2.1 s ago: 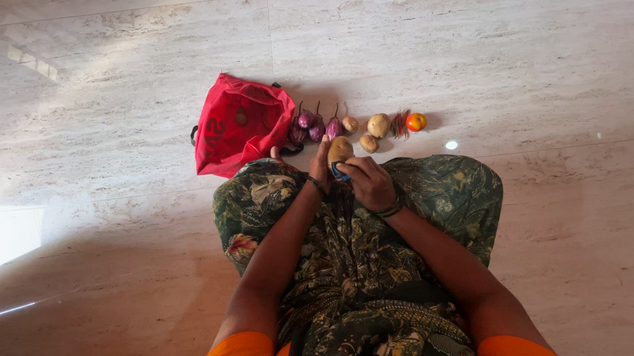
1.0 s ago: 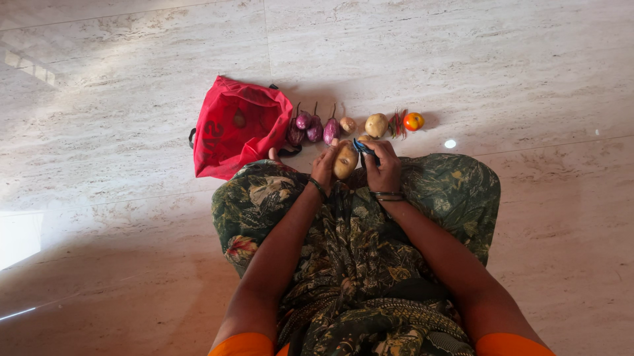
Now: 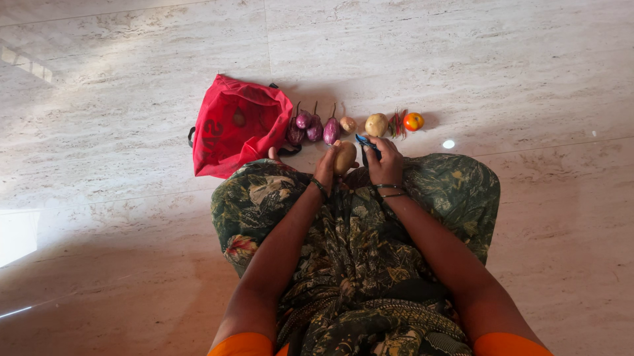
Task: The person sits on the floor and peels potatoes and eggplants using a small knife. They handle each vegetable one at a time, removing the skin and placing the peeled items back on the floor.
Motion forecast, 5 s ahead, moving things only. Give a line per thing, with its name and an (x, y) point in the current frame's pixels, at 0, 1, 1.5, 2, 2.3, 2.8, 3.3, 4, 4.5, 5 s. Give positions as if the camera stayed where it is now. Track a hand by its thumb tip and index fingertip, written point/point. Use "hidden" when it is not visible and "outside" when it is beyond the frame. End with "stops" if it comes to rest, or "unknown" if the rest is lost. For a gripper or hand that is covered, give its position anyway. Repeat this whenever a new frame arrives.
blue peeler: (366, 144) (353, 144) (337, 167) (342, 163) (356, 154) (358, 147) (336, 178) (335, 173) (355, 144) (337, 173)
left hand: (334, 142)/(349, 149) (332, 143)/(347, 154) (322, 140)/(336, 146) (330, 140)/(339, 151) (325, 143)/(333, 146) (333, 144)/(348, 155) (322, 143)/(339, 144) (322, 143)/(343, 145) (329, 142)/(345, 146) (323, 143)/(336, 144)
right hand: (368, 147)/(367, 137) (359, 148)/(353, 138) (350, 171)/(341, 161) (354, 169)/(344, 157) (360, 156)/(356, 147) (360, 150)/(359, 141) (346, 180)/(336, 171) (345, 177)/(338, 170) (360, 148)/(355, 139) (347, 175)/(338, 167)

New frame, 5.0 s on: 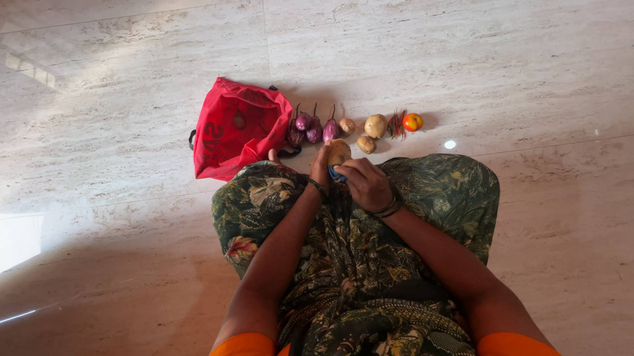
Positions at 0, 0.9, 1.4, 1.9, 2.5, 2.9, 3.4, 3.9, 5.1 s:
blue peeler: (337, 174) (344, 164) (347, 159) (363, 149) (357, 146) (342, 157) (352, 151) (338, 163) (335, 176)
left hand: (324, 144)/(337, 145) (330, 146)/(338, 148) (331, 146)/(338, 144) (331, 142)/(343, 144) (345, 147)/(347, 149) (324, 141)/(344, 154) (326, 143)/(344, 146) (325, 144)/(340, 146) (316, 143)/(329, 143)
right hand: (347, 176)/(338, 167) (353, 168)/(343, 157) (357, 164)/(345, 151) (366, 150)/(363, 137) (363, 150)/(358, 140) (350, 162)/(341, 149) (362, 155)/(353, 143) (347, 167)/(336, 156) (347, 177)/(334, 170)

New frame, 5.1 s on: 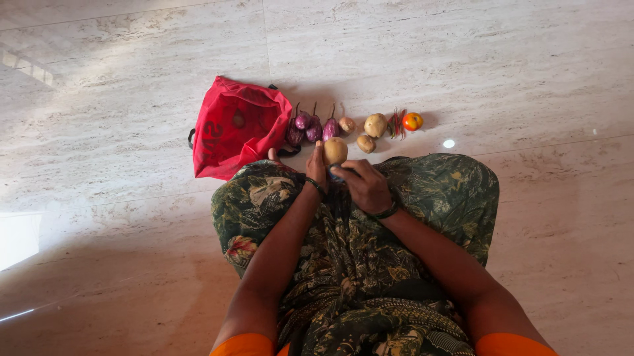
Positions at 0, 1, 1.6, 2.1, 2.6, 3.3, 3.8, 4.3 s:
large oval potato: (335, 151) (340, 152) (339, 151) (340, 158) (333, 151) (344, 159) (346, 160) (338, 152)
blue peeler: (336, 176) (340, 166) (338, 170) (355, 146) (335, 176) (358, 150) (357, 145) (337, 174)
left hand: (317, 143)/(330, 142) (330, 145)/(338, 151) (321, 142)/(334, 144) (327, 145)/(336, 147) (316, 143)/(327, 140) (338, 147)/(343, 147) (335, 145)/(352, 157) (319, 141)/(343, 146)
right hand: (348, 177)/(335, 169) (350, 169)/(339, 158) (348, 174)/(337, 163) (363, 152)/(355, 139) (345, 181)/(334, 173) (362, 152)/(357, 140) (363, 149)/(358, 137) (347, 176)/(337, 168)

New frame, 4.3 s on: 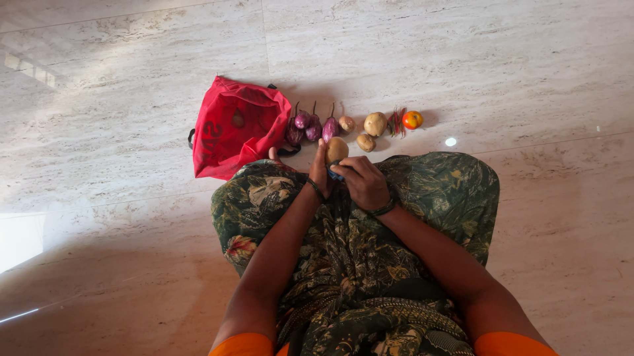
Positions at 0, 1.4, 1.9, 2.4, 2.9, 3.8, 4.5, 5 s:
large oval potato: (337, 151) (338, 155) (341, 157) (344, 163) (337, 154) (336, 153) (334, 154) (347, 160)
blue peeler: (336, 173) (344, 163) (363, 150) (355, 156) (345, 162) (340, 169) (335, 182) (357, 148)
left hand: (318, 140)/(343, 145) (327, 144)/(342, 148) (326, 143)/(345, 147) (339, 151)/(340, 146) (327, 142)/(340, 147) (322, 146)/(344, 151) (317, 142)/(340, 146) (336, 143)/(351, 155)
right hand: (346, 175)/(335, 167) (355, 167)/(344, 155) (367, 153)/(362, 141) (359, 159)/(354, 147) (356, 164)/(346, 154) (348, 170)/(339, 161) (342, 184)/(332, 176) (361, 150)/(356, 141)

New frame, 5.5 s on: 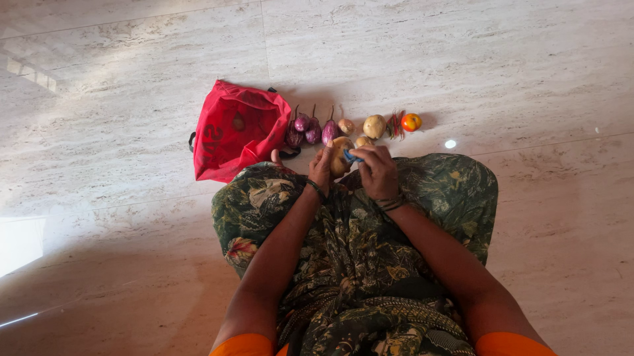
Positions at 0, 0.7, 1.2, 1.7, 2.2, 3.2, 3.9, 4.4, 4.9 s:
large oval potato: (339, 156) (338, 152) (345, 165) (344, 168) (338, 161) (336, 158) (338, 155) (341, 161) (332, 153)
blue peeler: (351, 156) (341, 173) (359, 160) (352, 156) (380, 139) (375, 147) (337, 176) (358, 148) (338, 172)
left hand: (328, 145)/(338, 151) (325, 142)/(331, 146) (341, 153)/(347, 158) (336, 149)/(353, 165) (325, 145)/(344, 153) (325, 144)/(343, 147) (326, 147)/(341, 147) (332, 146)/(339, 151) (315, 146)/(331, 145)
right hand: (358, 156)/(352, 148) (350, 176)/(342, 169) (360, 161)/(357, 152) (357, 158)/(351, 150) (385, 129)/(383, 122) (370, 144)/(377, 131) (346, 179)/(336, 169) (359, 155)/(355, 138) (345, 171)/(335, 160)

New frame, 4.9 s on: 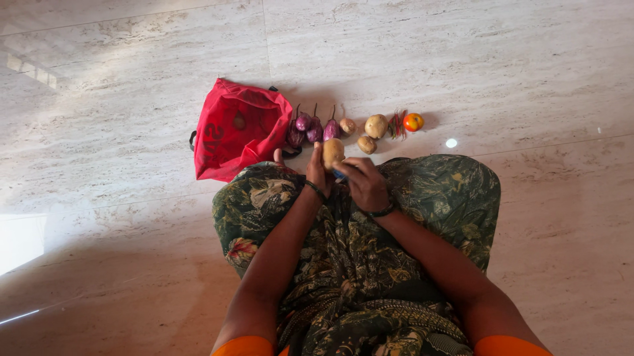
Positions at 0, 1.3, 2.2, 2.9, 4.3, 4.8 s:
blue peeler: (339, 173) (334, 182) (340, 174) (342, 165) (359, 151) (370, 146)
left hand: (316, 146)/(332, 145) (318, 144)/(340, 147) (320, 142)/(338, 144) (328, 143)/(341, 147) (333, 146)/(343, 148) (328, 145)/(338, 149)
right hand: (346, 172)/(336, 160) (344, 182)/(331, 169) (350, 178)/(340, 167) (351, 170)/(341, 156) (359, 154)/(356, 144) (369, 144)/(367, 131)

